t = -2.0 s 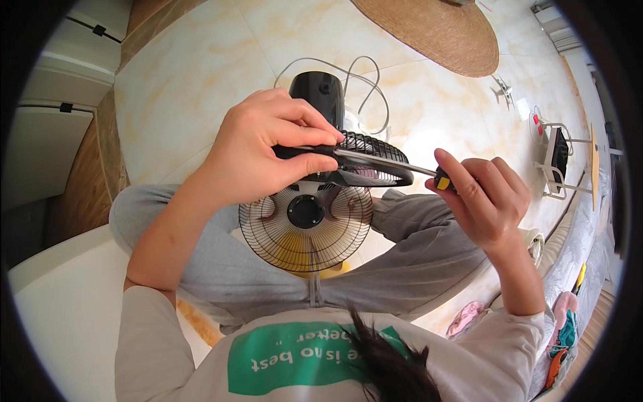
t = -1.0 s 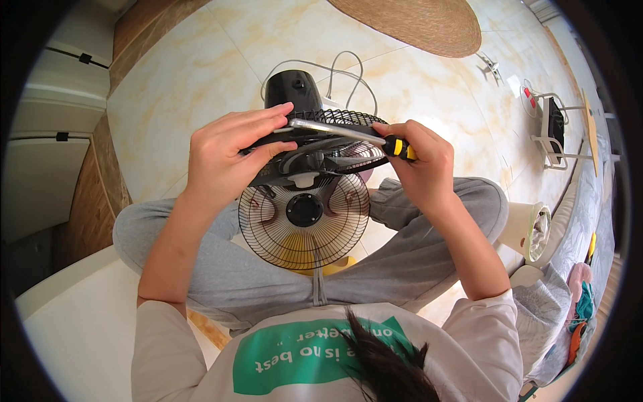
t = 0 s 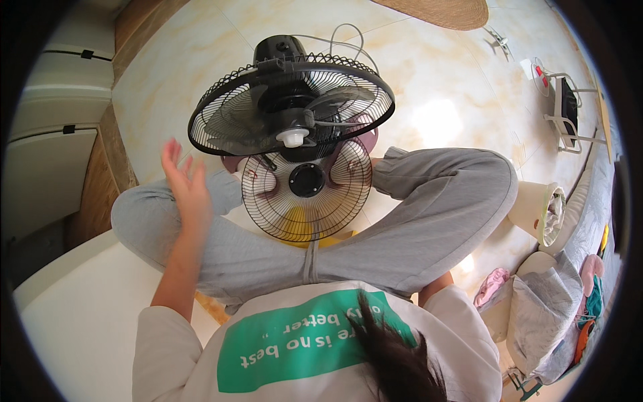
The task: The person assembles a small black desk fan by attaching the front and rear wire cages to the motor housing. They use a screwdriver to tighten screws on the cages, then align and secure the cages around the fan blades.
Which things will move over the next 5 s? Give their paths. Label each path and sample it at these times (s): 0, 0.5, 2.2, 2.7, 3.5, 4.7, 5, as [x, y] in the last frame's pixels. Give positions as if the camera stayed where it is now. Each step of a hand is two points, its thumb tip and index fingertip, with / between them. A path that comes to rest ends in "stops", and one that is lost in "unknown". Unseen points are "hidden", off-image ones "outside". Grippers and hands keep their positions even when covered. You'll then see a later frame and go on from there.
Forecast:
black desk fan with rear cage: [291, 106] [291, 106] [291, 106] [291, 106] [291, 106] [307, 93] [308, 92]
round black front wire cage: [306, 180] [307, 180] [302, 205] [299, 200] [301, 171] [337, 200] [352, 197]
left hand: [204, 164]/[176, 143] [306, 241]/[310, 232] [265, 268]/[280, 256] [258, 248]/[275, 238] [230, 193]/[177, 135] [265, 147]/[266, 141] [297, 144]/[297, 138]
right hand: [402, 164]/[404, 164] [442, 172]/[442, 169] [372, 246]/[378, 232] [370, 232]/[370, 209] [370, 184]/[371, 152] [387, 253]/[413, 219] [396, 252]/[424, 222]

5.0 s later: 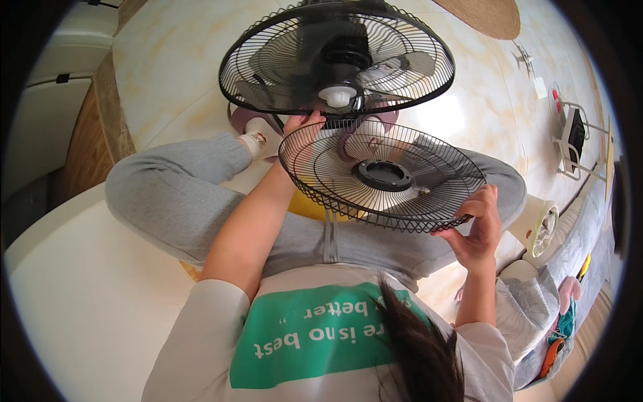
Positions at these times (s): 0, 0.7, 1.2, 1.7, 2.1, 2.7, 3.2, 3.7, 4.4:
round black front wire cage: [383, 176] [393, 186] [416, 202] [417, 200] [422, 199] [448, 203] [495, 153] [379, 167] [329, 167]
left hand: [315, 110]/[316, 105] [320, 107]/[319, 112] [355, 105]/[354, 109] [357, 105]/[357, 110] [384, 109]/[384, 109] [391, 100]/[395, 111] [395, 106]/[395, 115] [346, 215]/[356, 188] [305, 210]/[306, 197]
right hand: [425, 239]/[458, 214] [429, 256]/[462, 236] [443, 276]/[476, 261] [446, 277]/[482, 260] [456, 281]/[489, 267] [475, 279]/[508, 266] [511, 203]/[530, 199] [399, 198]/[411, 172] [434, 64]/[442, 73]

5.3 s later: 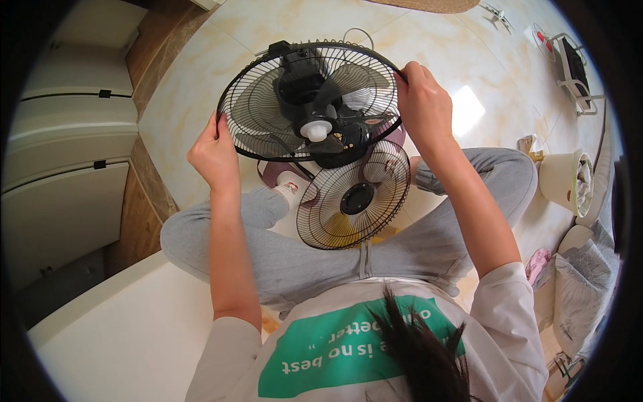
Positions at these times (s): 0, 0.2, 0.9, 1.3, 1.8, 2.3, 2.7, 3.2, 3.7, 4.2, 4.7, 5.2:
round black front wire cage: [355, 198] [355, 198] [355, 198] [355, 198] [355, 198] [355, 198] [355, 198] [355, 198] [356, 206] [359, 207] [348, 197] [339, 189]
left hand: [222, 117]/[215, 110] [222, 106]/[214, 97] [238, 76]/[240, 67] [254, 61]/[253, 50] [260, 59]/[258, 48] [235, 91]/[224, 75] [237, 145]/[237, 141] [238, 151]/[231, 144] [258, 181]/[259, 177] [291, 180]/[292, 173] [284, 184]/[297, 178] [281, 176]/[294, 176]
right hand: [397, 77]/[406, 78] [374, 58]/[375, 39] [325, 43]/[310, 37] [309, 49]/[303, 38] [311, 48]/[310, 43] [344, 49]/[343, 25] [404, 97]/[408, 91] [409, 127]/[411, 108] [423, 225]/[431, 214] [429, 246]/[450, 238] [426, 239]/[443, 227] [419, 223]/[426, 206]

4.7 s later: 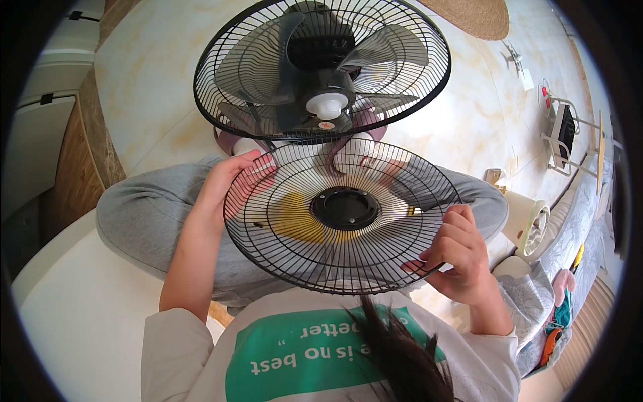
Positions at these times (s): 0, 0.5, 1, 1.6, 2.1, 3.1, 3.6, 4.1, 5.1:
round black front wire cage: [344, 210] [338, 200] [335, 197] [327, 109] [319, 100] [329, 97] [334, 97] [344, 112] [328, 102]
left hand: [250, 160]/[265, 154] [248, 149]/[263, 152] [244, 150]/[260, 149] [213, 126]/[232, 111] [221, 113]/[213, 83] [199, 106]/[211, 81] [208, 108]/[213, 72] [305, 76]/[294, 14] [296, 67]/[282, 1]
right hand: [410, 266]/[434, 264] [411, 254]/[432, 248] [417, 239]/[434, 225] [406, 139]/[424, 74] [401, 111]/[431, 45] [397, 97]/[421, 45] [395, 93]/[416, 37] [386, 87]/[411, 22] [371, 133]/[371, 118]

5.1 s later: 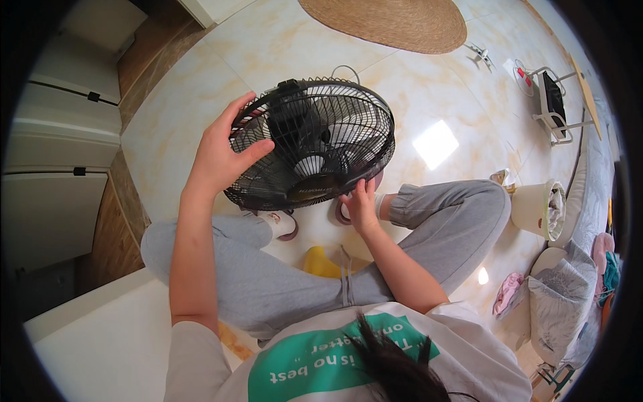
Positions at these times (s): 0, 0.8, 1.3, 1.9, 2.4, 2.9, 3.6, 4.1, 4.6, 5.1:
black desk fan with rear cage: [306, 136] [301, 134] [336, 149] [322, 162] [316, 161] stops
round black front wire cage: [312, 161] [310, 157] [331, 142] [318, 159] [314, 157] [314, 161] [313, 166] [311, 164] [311, 163] [304, 166]
left hand: [275, 143]/[255, 96] [260, 123]/[245, 94] [259, 153]/[280, 156] [261, 179]/[274, 182] [262, 173]/[258, 179] [252, 158]/[235, 157] [267, 132]/[268, 131] [260, 129]/[264, 130] [272, 131]/[267, 129] [264, 133]/[262, 131]
right hand: [361, 177]/[361, 165] [364, 149]/[363, 145] [360, 99]/[386, 87] [338, 116]/[353, 103] [332, 112]/[345, 101] [340, 118]/[355, 108] [335, 121]/[350, 109] [331, 117]/[344, 105] [324, 111]/[340, 105] [339, 116]/[343, 119]

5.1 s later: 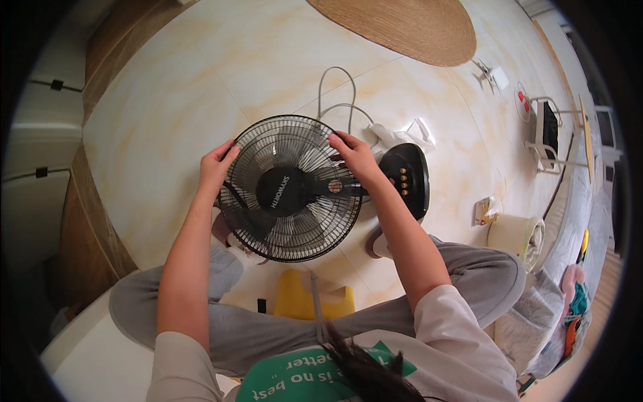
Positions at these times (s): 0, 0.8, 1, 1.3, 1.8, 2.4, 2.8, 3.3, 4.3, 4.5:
round black front wire cage: [282, 191] [278, 187] [278, 185] [276, 186] [270, 185] [276, 187] [269, 187] stops
left hand: [238, 148]/[234, 142] [230, 145]/[236, 155] [230, 141]/[237, 152] [230, 142]/[238, 154] [225, 141]/[230, 144] [228, 144]/[229, 144] [219, 144]/[227, 146] [212, 145]/[226, 148] [204, 183]/[225, 183] [202, 184]/[225, 183]
right hand: [329, 138]/[332, 136] [360, 166]/[361, 165] [325, 229]/[336, 217] [329, 225]/[329, 215] [342, 213]/[348, 199] [345, 209]/[346, 198] [341, 210]/[349, 198] [341, 212]/[358, 198] [335, 204]/[358, 193] [334, 204]/[359, 191]

